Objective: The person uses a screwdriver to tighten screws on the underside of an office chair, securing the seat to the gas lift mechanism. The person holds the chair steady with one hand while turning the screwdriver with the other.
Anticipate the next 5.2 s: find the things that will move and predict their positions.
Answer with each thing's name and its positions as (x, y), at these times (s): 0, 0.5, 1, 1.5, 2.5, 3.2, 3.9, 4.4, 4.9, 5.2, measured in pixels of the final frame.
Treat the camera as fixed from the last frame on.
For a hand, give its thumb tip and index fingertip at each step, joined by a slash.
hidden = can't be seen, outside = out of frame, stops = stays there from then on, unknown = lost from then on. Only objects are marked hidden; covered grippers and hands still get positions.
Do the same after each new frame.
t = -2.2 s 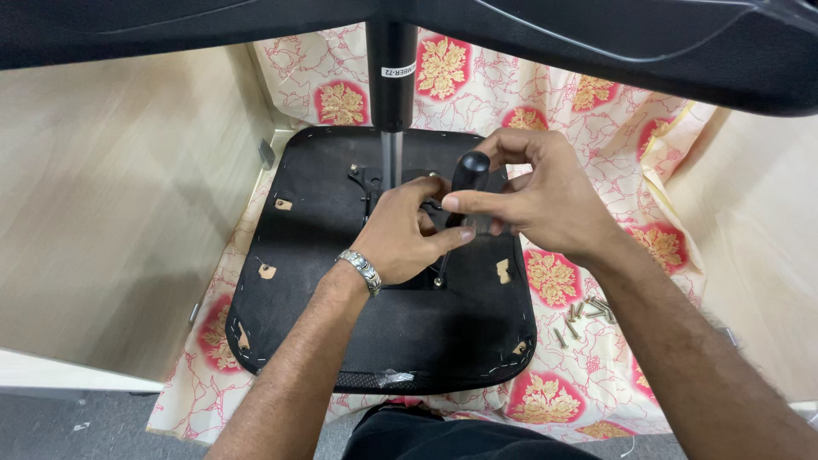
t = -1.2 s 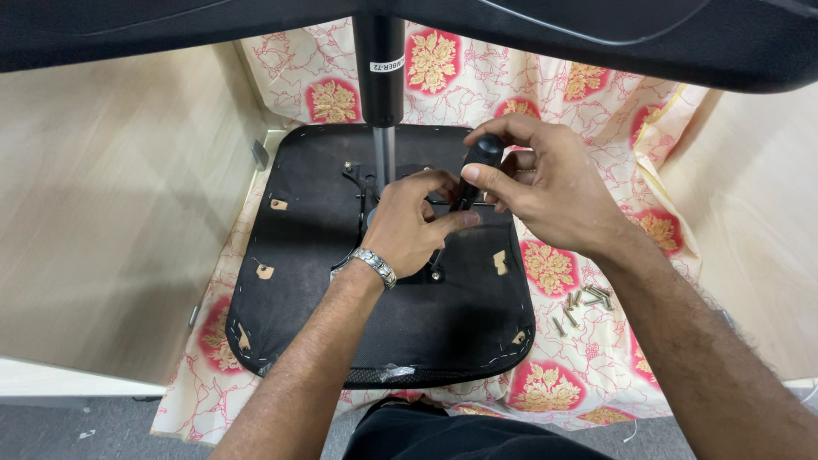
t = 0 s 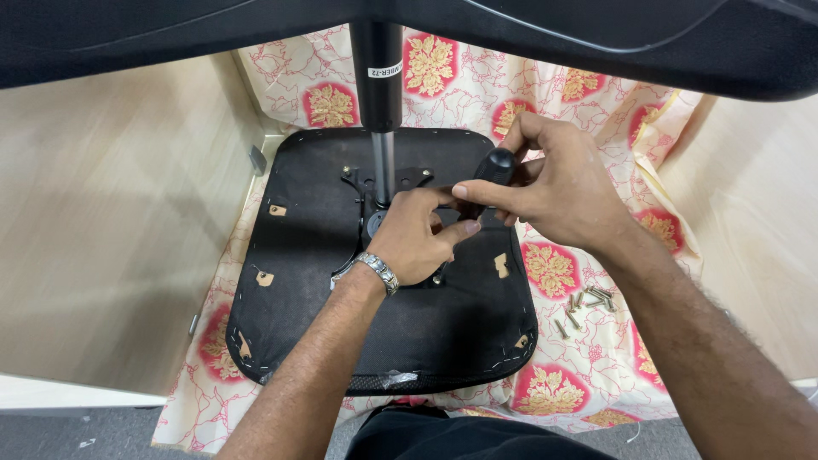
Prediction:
black-handled screwdriver: (479, 194) (477, 191) (490, 192) (475, 184) (478, 184) (485, 184) (484, 208) (446, 222) (435, 215) (449, 217)
left hand: (476, 228)/(463, 220) (486, 232)/(460, 215) (494, 233)/(469, 212) (476, 220)/(462, 206) (476, 222)/(469, 203) (474, 214)/(472, 204) (416, 258)/(405, 264) (349, 327)/(319, 274) stops
right hand: (462, 189)/(502, 174) (473, 197)/(474, 168) (488, 195)/(488, 166) (463, 182)/(502, 166) (470, 186)/(463, 161) (473, 184)/(486, 163) (477, 201)/(480, 176) (413, 174)/(441, 180) (427, 207)/(441, 183) (438, 183)/(480, 169)

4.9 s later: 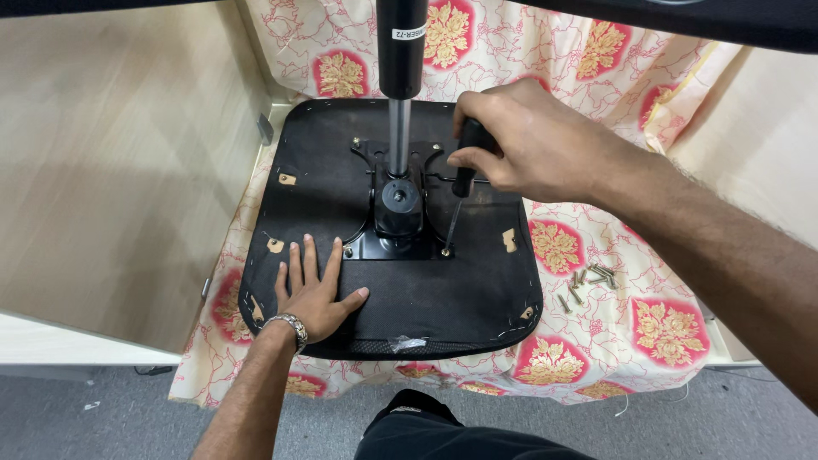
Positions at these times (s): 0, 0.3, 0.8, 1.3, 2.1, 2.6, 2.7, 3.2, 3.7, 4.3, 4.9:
black-handled screwdriver: (465, 172) (475, 178) (478, 182) (481, 178) (493, 179) (487, 174) (484, 174) (484, 177) (483, 175) (503, 176) (540, 192)
right hand: (458, 164)/(472, 140) (466, 144)/(508, 130) (484, 193)/(474, 179) (471, 177)/(477, 151) (486, 173)/(520, 155) (483, 163)/(500, 133) (475, 176)/(473, 147) (467, 167)/(466, 145) (470, 167)/(467, 144) (498, 166)/(507, 146) (548, 200)/(543, 179)

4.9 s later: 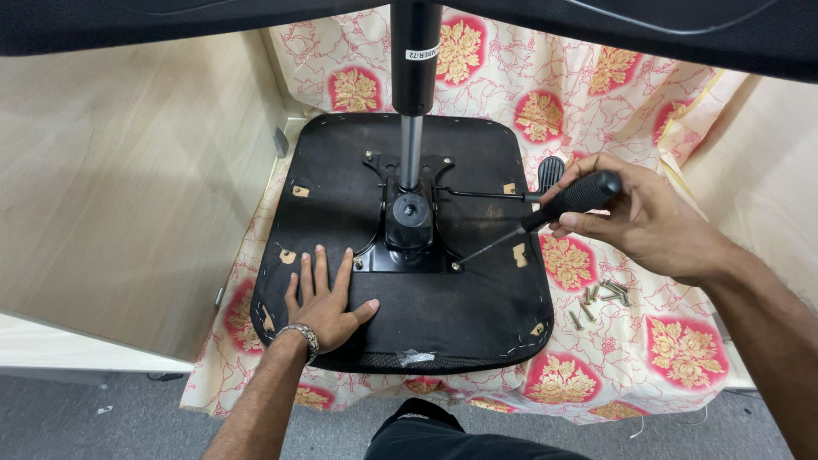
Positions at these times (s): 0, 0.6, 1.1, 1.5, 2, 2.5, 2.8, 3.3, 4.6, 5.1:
black-handled screwdriver: (552, 212) (552, 214) (555, 209) (545, 204) (524, 200) (514, 188) (518, 193) (529, 195) (504, 182) (494, 173)
right hand: (559, 220)/(555, 199) (558, 224)/(552, 200) (564, 211)/(564, 189) (555, 211)/(586, 201) (511, 177)/(537, 181) (519, 171)/(527, 157) (510, 175)/(552, 170) (554, 171)/(542, 130) (495, 192)/(496, 180) (483, 179)/(484, 174)

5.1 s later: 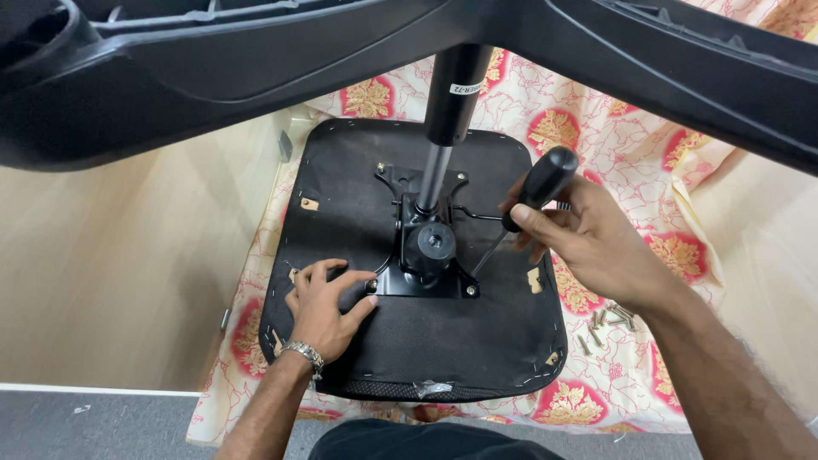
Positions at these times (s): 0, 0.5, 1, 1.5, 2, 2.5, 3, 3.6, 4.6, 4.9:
black-handled screwdriver: (525, 204) (498, 174) (491, 214) (447, 231) (399, 204) (391, 206) (367, 211) (345, 195) (332, 200) (363, 197)
left hand: (375, 304)/(372, 282) (369, 296)/(366, 290) (375, 293)/(362, 291) (376, 301)/(361, 287) (378, 299)/(364, 291) (383, 298)/(366, 288) (379, 300)/(365, 288) (366, 270)/(364, 261) (356, 271)/(363, 270) (363, 262)/(368, 258)
right hand: (515, 211)/(512, 203) (487, 178)/(489, 167) (478, 218)/(478, 208) (432, 242)/(434, 221) (378, 212)/(392, 203) (365, 216)/(382, 203) (333, 230)/(369, 214) (329, 216)/(332, 192) (325, 197)/(316, 145) (347, 188)/(393, 141)

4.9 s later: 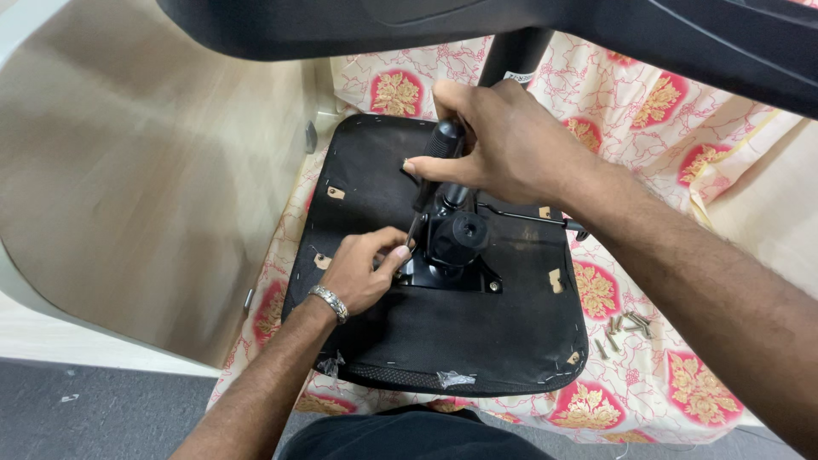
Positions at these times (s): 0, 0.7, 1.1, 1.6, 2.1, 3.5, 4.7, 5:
black-handled screwdriver: (429, 181) (417, 191) (412, 188) (418, 200) (419, 198) (431, 202) (438, 193) (430, 195)
left hand: (407, 248)/(410, 245) (409, 232)/(419, 231) (403, 230)/(417, 232) (412, 246)/(398, 240) (404, 242)/(402, 246) (426, 227)/(405, 208) (422, 223)/(426, 205) (428, 237)/(413, 216)
right hand: (415, 172)/(463, 130) (400, 166)/(444, 134) (408, 175)/(398, 145) (378, 196)/(405, 172) (392, 184)/(434, 153) (402, 209)/(454, 182) (417, 196)/(427, 170) (396, 201)/(435, 176)

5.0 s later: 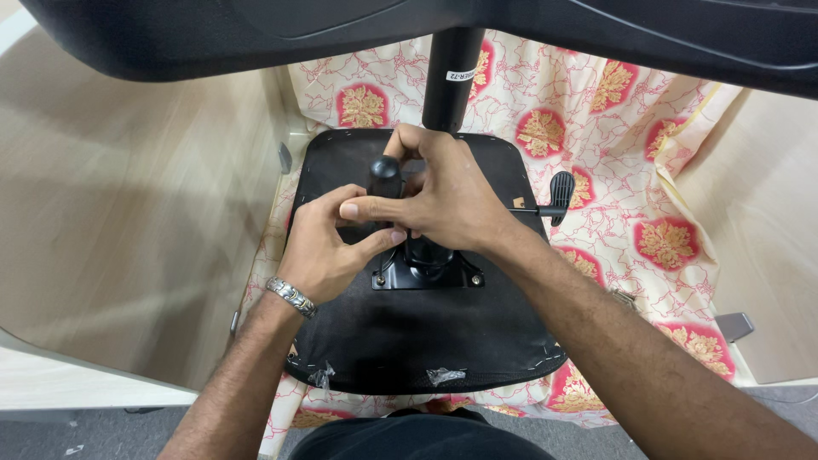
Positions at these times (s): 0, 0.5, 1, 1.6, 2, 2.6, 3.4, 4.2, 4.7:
black-handled screwdriver: (385, 199) (384, 194) (376, 193) (368, 194) (368, 195) (380, 201) (370, 201) stops
left hand: (394, 240)/(379, 221) (395, 230)/(380, 213) (393, 226)/(379, 214) (383, 216)/(394, 196) (386, 216)/(386, 186) (396, 237)/(376, 192) (378, 219)/(378, 187) (379, 214)/(379, 178) (385, 221)/(383, 184)
right hand: (351, 209)/(388, 180) (349, 194)/(388, 164) (345, 197)/(371, 170) (364, 178)/(359, 159) (361, 185)/(356, 158) (349, 205)/(374, 172) (356, 197)/(365, 172) (346, 194)/(360, 173) (357, 181)/(366, 167)

